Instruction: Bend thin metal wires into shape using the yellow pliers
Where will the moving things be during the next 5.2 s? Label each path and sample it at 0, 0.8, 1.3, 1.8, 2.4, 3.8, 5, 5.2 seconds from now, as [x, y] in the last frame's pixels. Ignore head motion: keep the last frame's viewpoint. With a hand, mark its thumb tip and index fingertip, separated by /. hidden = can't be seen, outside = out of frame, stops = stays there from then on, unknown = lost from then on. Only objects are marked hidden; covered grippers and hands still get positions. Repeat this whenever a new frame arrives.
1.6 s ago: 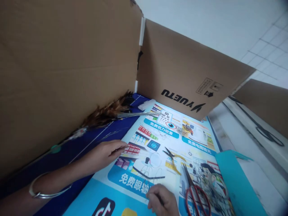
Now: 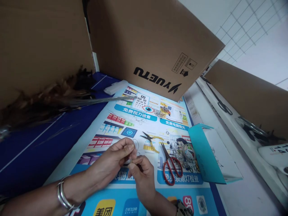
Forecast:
thin metal wire: [133, 156] [135, 160] [136, 162] [140, 163] [142, 164] [126, 176] stops
left hand: [135, 144]/[132, 150] [137, 155]/[134, 162] [137, 154]/[135, 162] [141, 164]/[139, 171] [138, 166]/[141, 172] [113, 196]/[109, 199] [120, 185]/[122, 191] [120, 181]/[122, 186]
right hand: [131, 164]/[132, 168] [131, 166]/[128, 169] [137, 164]/[134, 164] [143, 161]/[143, 163] [149, 155]/[147, 159] [142, 175]/[139, 182] [133, 184]/[130, 184] [135, 181]/[130, 181]

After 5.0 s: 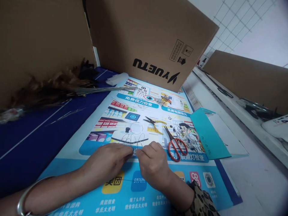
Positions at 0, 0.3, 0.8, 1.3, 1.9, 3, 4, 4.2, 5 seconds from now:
thin metal wire: [135, 151] [135, 149] [134, 150] [134, 149] [134, 147] [136, 142] stops
thin metal wire: [128, 179] [128, 179] [128, 179] [128, 179] [128, 179] hidden [131, 164] [131, 161] [131, 156]
left hand: [128, 155]/[130, 161] [128, 152]/[130, 158] [123, 152]/[129, 157] [126, 150]/[131, 154] [135, 150]/[131, 155] unknown
right hand: [140, 153]/[137, 155] [142, 153]/[137, 153] [140, 154]/[137, 156] [138, 152]/[134, 152] [135, 148]/[135, 147] [141, 145]/[140, 142] [132, 167]/[134, 171] [132, 164]/[133, 167] [133, 163]/[134, 164]

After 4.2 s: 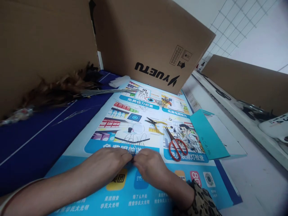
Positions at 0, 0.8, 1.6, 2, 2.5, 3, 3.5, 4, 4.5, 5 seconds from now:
thin metal wire: [133, 160] [133, 155] [137, 146] [138, 147] [138, 147] [138, 148] [139, 142] [138, 140] stops
left hand: [119, 161]/[124, 167] [121, 159]/[125, 164] [135, 146]/[135, 150] [140, 146]/[138, 151] [140, 145]/[137, 150] [137, 148]/[136, 152] [132, 141]/[137, 143] [132, 139]/[135, 144] [132, 141]/[134, 146] [131, 141]/[134, 146]
right hand: [135, 162]/[136, 165] [136, 161]/[137, 163] [140, 148]/[140, 148] [140, 145]/[141, 145] [139, 145]/[139, 146] [139, 147]/[140, 148] [145, 141]/[144, 144] [143, 141]/[143, 144] [141, 142]/[142, 144] [141, 146]/[140, 147]

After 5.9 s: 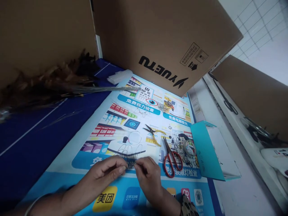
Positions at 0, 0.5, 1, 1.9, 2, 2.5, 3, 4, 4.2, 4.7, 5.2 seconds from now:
yellow-handled pliers: [153, 133] [153, 133] [153, 133] [153, 133] [153, 133] [155, 133] [165, 136] [159, 134] [159, 135] [159, 136] [152, 141]
thin metal wire: [130, 162] [130, 161] [129, 160] [125, 159] stops
left hand: [125, 167]/[125, 171] [120, 155]/[122, 151] unknown
right hand: [138, 165]/[135, 165] [143, 164]/[143, 163] [144, 161]/[142, 163] [167, 146]/[165, 140] [160, 139]/[160, 131] [155, 137]/[156, 132] [162, 134]/[160, 134] [156, 134]/[155, 135] [156, 135]/[155, 135] [155, 136]/[155, 136] [147, 145]/[148, 144]

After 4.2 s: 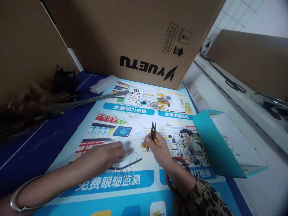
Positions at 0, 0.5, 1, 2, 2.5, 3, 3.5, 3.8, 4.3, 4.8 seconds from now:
yellow-handled pliers: [153, 137] [153, 138] [145, 146] [150, 144] [147, 148] [149, 140] [149, 141] [149, 143] [147, 145] [147, 145]
thin wire ring: [127, 143] [128, 148] [130, 148] [134, 147] [132, 145] [124, 143] [126, 143] [125, 144] stops
left hand: [122, 156]/[125, 160] [118, 154]/[125, 159] [129, 155]/[137, 157] [141, 136]/[141, 144] [137, 135]/[138, 143] [127, 124]/[126, 130] [129, 129]/[127, 135] [130, 130]/[127, 136] [131, 133]/[131, 138] [131, 134]/[130, 140]
right hand: [147, 138]/[148, 138] [147, 139]/[148, 140] [138, 152]/[140, 151] [143, 145]/[143, 143] [142, 148]/[140, 146] [145, 142]/[148, 138] [146, 143]/[148, 137] [147, 143]/[147, 137] [147, 143]/[146, 138] [149, 143]/[145, 138]

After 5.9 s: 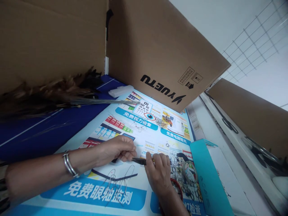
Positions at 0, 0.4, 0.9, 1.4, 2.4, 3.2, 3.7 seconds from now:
yellow-handled pliers: [146, 162] [146, 162] [146, 162] [146, 162] [146, 163] [146, 169] [146, 169]
thin wire ring: [127, 155] [127, 156] [127, 156] [127, 156] [128, 155] [129, 160] [129, 161]
left hand: [139, 148]/[132, 153] [139, 148]/[132, 152] [138, 148]/[135, 153] [137, 147]/[133, 154] [139, 149]/[134, 152] [138, 156]/[134, 159] [137, 156]/[133, 161]
right hand: [148, 160]/[147, 153] [148, 161]/[147, 154] [147, 160]/[146, 154] [147, 161]/[146, 156] [146, 163]/[147, 162] [141, 172]/[147, 173] [141, 173]/[147, 174]

